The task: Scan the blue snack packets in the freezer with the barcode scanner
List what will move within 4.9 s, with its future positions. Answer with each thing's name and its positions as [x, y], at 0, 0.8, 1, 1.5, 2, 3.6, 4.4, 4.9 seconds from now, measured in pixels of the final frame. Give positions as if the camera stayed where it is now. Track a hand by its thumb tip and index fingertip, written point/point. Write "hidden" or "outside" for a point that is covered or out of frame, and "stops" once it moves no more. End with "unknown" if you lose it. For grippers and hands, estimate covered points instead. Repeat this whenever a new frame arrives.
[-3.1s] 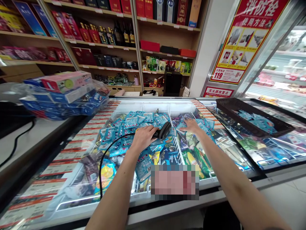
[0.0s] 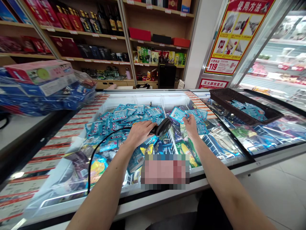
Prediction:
black corded barcode scanner: [162, 127] [161, 126] [159, 126] [157, 124] [151, 121] [156, 124] [160, 128] [161, 128]
blue snack packet: [178, 115] [194, 117] [195, 117] [194, 116] [194, 116] hidden hidden hidden
blue snack packet: hidden hidden hidden hidden [166, 123] [178, 120] [179, 118] [178, 117]
left hand: [154, 133]/[157, 125] [153, 133]/[155, 125] [152, 132]/[154, 124] [150, 130]/[151, 122] [145, 128]/[146, 120] [148, 130]/[150, 123] [152, 134]/[154, 126] [152, 134]/[155, 127]
right hand: [184, 118]/[184, 114] [201, 118]/[204, 114] [199, 118]/[203, 114] [193, 121]/[196, 117] [170, 131]/[167, 122] [181, 120]/[183, 117] [183, 118]/[186, 118] [183, 119]/[185, 118]

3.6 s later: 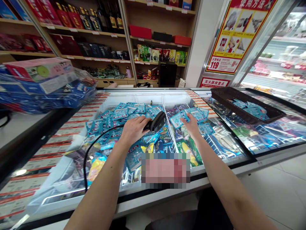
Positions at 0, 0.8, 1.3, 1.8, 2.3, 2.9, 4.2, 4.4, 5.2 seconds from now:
black corded barcode scanner: [156, 122] [161, 126] [162, 127] [159, 125] [155, 123] [153, 121] [146, 115] [149, 118] [155, 123]
blue snack packet: [179, 119] [180, 116] [179, 116] [187, 114] [197, 115] stops
left hand: [149, 129]/[151, 121] [152, 132]/[155, 125] [153, 133]/[156, 125] [151, 131]/[153, 123] [148, 129]/[149, 121] [146, 128]/[147, 120] [141, 123]/[140, 116] [144, 125]/[144, 117] [148, 130]/[150, 122]
right hand: [182, 118]/[184, 115] [184, 117]/[187, 116] [184, 117]/[186, 117] [192, 114]/[197, 110] [202, 117]/[208, 111] [195, 118]/[195, 115] [173, 126]/[170, 126] [175, 124]/[171, 120] [175, 123]/[181, 114]

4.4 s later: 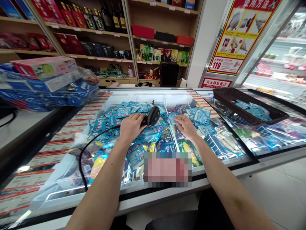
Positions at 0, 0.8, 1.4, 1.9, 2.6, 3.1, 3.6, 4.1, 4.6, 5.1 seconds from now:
black corded barcode scanner: [152, 118] [158, 122] [162, 125] [163, 125] [164, 126] [164, 126] [158, 123] [155, 120] [151, 118] [139, 118]
blue snack packet: [174, 118] [177, 120] [181, 115] [182, 115] [181, 115] [181, 115] [197, 113] [200, 115] hidden hidden
left hand: [146, 124]/[146, 117] [150, 129]/[152, 121] [154, 130]/[156, 122] [155, 131]/[158, 124] [155, 131]/[158, 124] [156, 131]/[158, 124] [151, 129]/[153, 121] [149, 127]/[149, 119] [145, 125]/[145, 117] [134, 126]/[133, 117]
right hand: [177, 123]/[173, 120] [176, 123]/[182, 113] [187, 116]/[188, 116] [187, 116]/[188, 116] [186, 116]/[188, 116] [187, 116]/[188, 116] [204, 114]/[207, 109] [204, 116]/[209, 113] [189, 118]/[189, 114] [171, 128]/[168, 120]

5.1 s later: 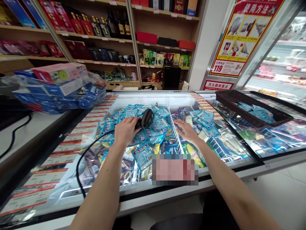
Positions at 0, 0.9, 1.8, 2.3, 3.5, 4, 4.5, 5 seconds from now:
black corded barcode scanner: [146, 119] [151, 123] [155, 126] [162, 125] [169, 126] stops
blue snack packet: [165, 120] [165, 120] [176, 125] [186, 118] hidden [184, 117] [184, 118] [189, 114]
left hand: [141, 127]/[140, 119] [145, 130]/[145, 122] [149, 132]/[150, 124] [155, 132]/[157, 124] [162, 131]/[163, 124] stops
right hand: [177, 129]/[174, 122] [178, 126]/[175, 123] [175, 128]/[179, 124] [187, 119]/[189, 118] unknown

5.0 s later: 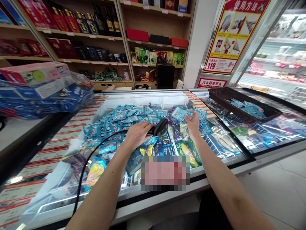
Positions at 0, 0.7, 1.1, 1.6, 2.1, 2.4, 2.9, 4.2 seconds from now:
black corded barcode scanner: [160, 128] [156, 126] [155, 126] [151, 125] [149, 124] [151, 125] [154, 127] [157, 127]
blue snack packet: [180, 114] [194, 115] [193, 114] hidden hidden hidden hidden hidden
blue snack packet: hidden hidden hidden hidden [163, 116] [167, 119] [168, 122] [175, 118]
left hand: [152, 134]/[154, 126] [149, 133]/[150, 126] [148, 133]/[149, 125] [144, 131]/[146, 124] [142, 131]/[143, 124] [144, 132]/[145, 125] [147, 133]/[148, 126] [149, 134]/[151, 126]
right hand: [186, 115]/[190, 112] [194, 117]/[199, 113] [188, 118]/[193, 114] [178, 121]/[180, 113] [166, 125]/[163, 119] [171, 127]/[169, 124] [169, 126]/[171, 121] [179, 123]/[179, 114]

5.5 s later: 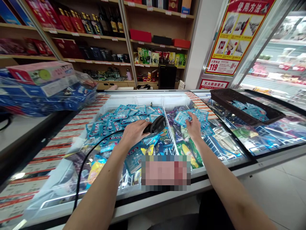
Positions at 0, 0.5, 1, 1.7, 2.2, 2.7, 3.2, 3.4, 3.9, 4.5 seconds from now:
black corded barcode scanner: [156, 125] [153, 123] [146, 119] [149, 121] [153, 123] [154, 124] stops
blue snack packet: hidden hidden hidden [164, 123] [168, 122] [175, 117] stops
left hand: [149, 133]/[151, 125] [146, 130]/[147, 123] [140, 126]/[140, 119] [143, 128]/[143, 121] [146, 130]/[147, 123] [147, 131]/[148, 123] [148, 131]/[149, 124] stops
right hand: [188, 120]/[188, 113] [186, 123]/[186, 120] [175, 126]/[174, 119] [170, 126]/[173, 126] [172, 125]/[175, 122] [180, 120]/[182, 118] stops

